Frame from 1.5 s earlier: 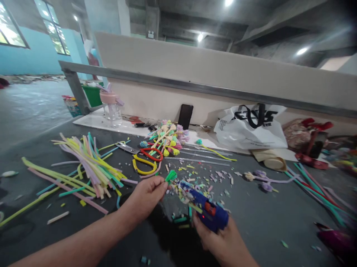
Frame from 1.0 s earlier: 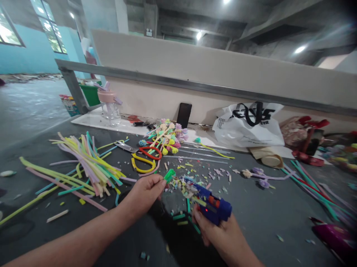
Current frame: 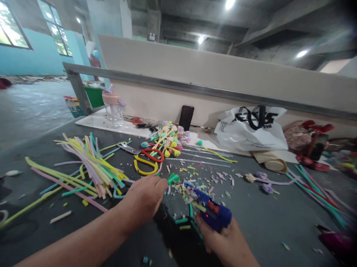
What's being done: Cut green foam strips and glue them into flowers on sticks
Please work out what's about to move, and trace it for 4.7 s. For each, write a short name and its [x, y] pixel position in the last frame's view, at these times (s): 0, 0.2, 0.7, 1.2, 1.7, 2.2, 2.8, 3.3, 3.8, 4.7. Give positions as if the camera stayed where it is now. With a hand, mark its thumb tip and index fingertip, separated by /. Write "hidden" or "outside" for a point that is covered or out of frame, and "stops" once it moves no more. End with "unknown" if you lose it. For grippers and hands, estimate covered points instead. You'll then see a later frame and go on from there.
blue hot glue gun: [213, 212] [235, 209] [241, 214] [230, 212] [253, 207] [246, 203] [252, 208] stops
green flower on a blue stem: [172, 179] [176, 184] [180, 196] [180, 201] [180, 196] [180, 200] [177, 193] [177, 200] [178, 210] [178, 213]
short green strip: hidden hidden hidden hidden hidden hidden [197, 203] [185, 209] [183, 207] [181, 209]
left hand: [161, 191]/[164, 192] [161, 190]/[170, 186] [163, 195]/[175, 190] [166, 199]/[175, 192] [164, 196]/[176, 190] [163, 200]/[174, 198] [169, 195]/[161, 206] [169, 201]/[159, 211] [172, 211]/[167, 222] [172, 215]/[170, 224]
right hand: [192, 215]/[200, 223] [209, 215]/[208, 225] [218, 231]/[221, 240] [215, 236]/[218, 236] [226, 209]/[221, 216] [251, 210]/[257, 202] [205, 214]/[201, 219] [197, 212]/[193, 216] [191, 217]/[186, 224] [189, 218]/[183, 220]

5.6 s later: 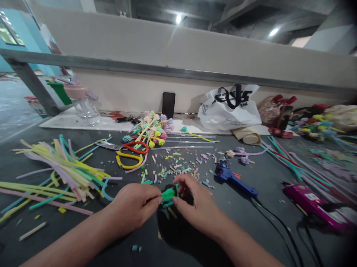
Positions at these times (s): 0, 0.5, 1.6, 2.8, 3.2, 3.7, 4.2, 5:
green flower on a blue stem: [167, 197] [171, 201] [169, 201] [170, 196] [167, 195] [174, 193] [179, 191] [172, 196]
left hand: [160, 198]/[154, 209] [164, 203]/[158, 215] [163, 203]/[161, 210] [163, 204]/[169, 198] [160, 196]/[162, 197] [170, 191]/[162, 199] [183, 185]/[169, 199] [170, 194]/[166, 203]
right hand: [178, 199]/[175, 186] [177, 204]/[175, 199] [173, 205]/[171, 202] [175, 198]/[181, 188] [175, 197]/[175, 188] [173, 204]/[178, 189] [181, 196]/[183, 186] [174, 192]/[176, 190]

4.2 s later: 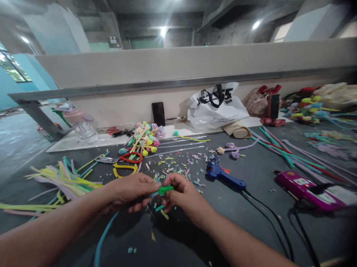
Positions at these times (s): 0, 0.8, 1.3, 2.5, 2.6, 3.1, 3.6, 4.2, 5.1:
green flower on a blue stem: [163, 191] [160, 197] [162, 197] [159, 200] [159, 200] [150, 179] [150, 177] [150, 179] [150, 172]
left hand: [164, 185]/[155, 200] [157, 196]/[157, 204] [154, 206]/[157, 207] [159, 199]/[156, 212] [159, 200]/[155, 210] [146, 183]/[147, 191] [145, 181]/[147, 190] [146, 182]/[147, 192] [146, 177]/[148, 184]
right hand: [165, 196]/[168, 186] [161, 193]/[164, 191] [164, 195]/[164, 192] [162, 197]/[165, 194] [161, 197]/[165, 195] [171, 192]/[165, 194] [174, 181]/[176, 182] [180, 171]/[184, 171] [175, 183]/[177, 184]

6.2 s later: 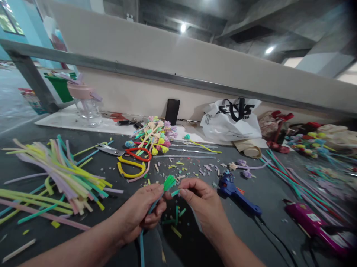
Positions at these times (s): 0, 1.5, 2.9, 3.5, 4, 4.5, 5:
green flower on a blue stem: [168, 184] [171, 192] [169, 190] [169, 194] [168, 195] [174, 193] [181, 188]
left hand: [164, 186]/[169, 198] [169, 196]/[167, 206] [166, 195]/[166, 198] [165, 200]/[166, 199] [166, 201]/[163, 204] [168, 188]/[174, 200] [178, 185]/[184, 197]
right hand: [180, 189]/[182, 190] [179, 192]/[180, 194] [187, 187]/[185, 176] [174, 195]/[173, 185] [173, 198]/[171, 192] [182, 190]/[178, 184] [189, 187]/[184, 183]

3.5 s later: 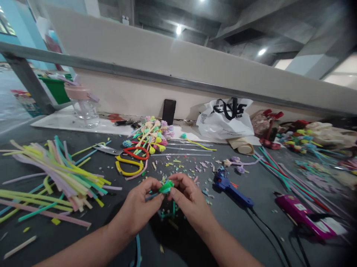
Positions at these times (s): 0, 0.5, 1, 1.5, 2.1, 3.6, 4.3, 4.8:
green flower on a blue stem: [166, 188] [165, 190] [171, 187] [177, 182] [175, 184] [171, 181] [167, 191] [167, 190]
left hand: [162, 195]/[164, 194] [163, 195]/[161, 198] [165, 183]/[171, 194] [174, 179]/[180, 191] [174, 190]/[174, 198] [170, 193]/[169, 203] [159, 199]/[160, 206] [158, 203]/[161, 209]
right hand: [171, 189]/[170, 181] [170, 192]/[168, 187] [178, 185]/[174, 179] [185, 182]/[180, 178] [182, 180]/[175, 175] [179, 185]/[174, 186] [175, 190]/[169, 189] [174, 189]/[171, 193]

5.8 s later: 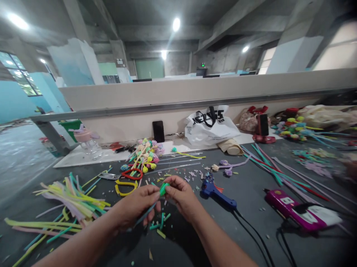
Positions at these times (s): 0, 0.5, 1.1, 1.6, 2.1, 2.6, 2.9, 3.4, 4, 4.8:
green flower on a blue stem: [163, 190] [160, 194] [159, 196] [166, 188] [164, 191] [157, 196] [155, 200] [155, 201] [156, 201] [153, 194]
left hand: [163, 191]/[161, 201] [161, 190]/[154, 201] [159, 196]/[153, 206] [164, 188]/[161, 201] [163, 196]/[160, 207] [156, 199]/[158, 208] [155, 201]/[159, 208] [153, 197]/[158, 211] [153, 202]/[153, 211] [153, 200]/[150, 209]
right hand: [166, 188]/[166, 184] [162, 191]/[161, 188] [160, 191]/[162, 192] [165, 191]/[164, 184] [163, 191]/[164, 191] [161, 191]/[156, 189] [158, 194]/[158, 195] [159, 196]/[158, 196] [163, 187]/[159, 179] [164, 187]/[163, 181]

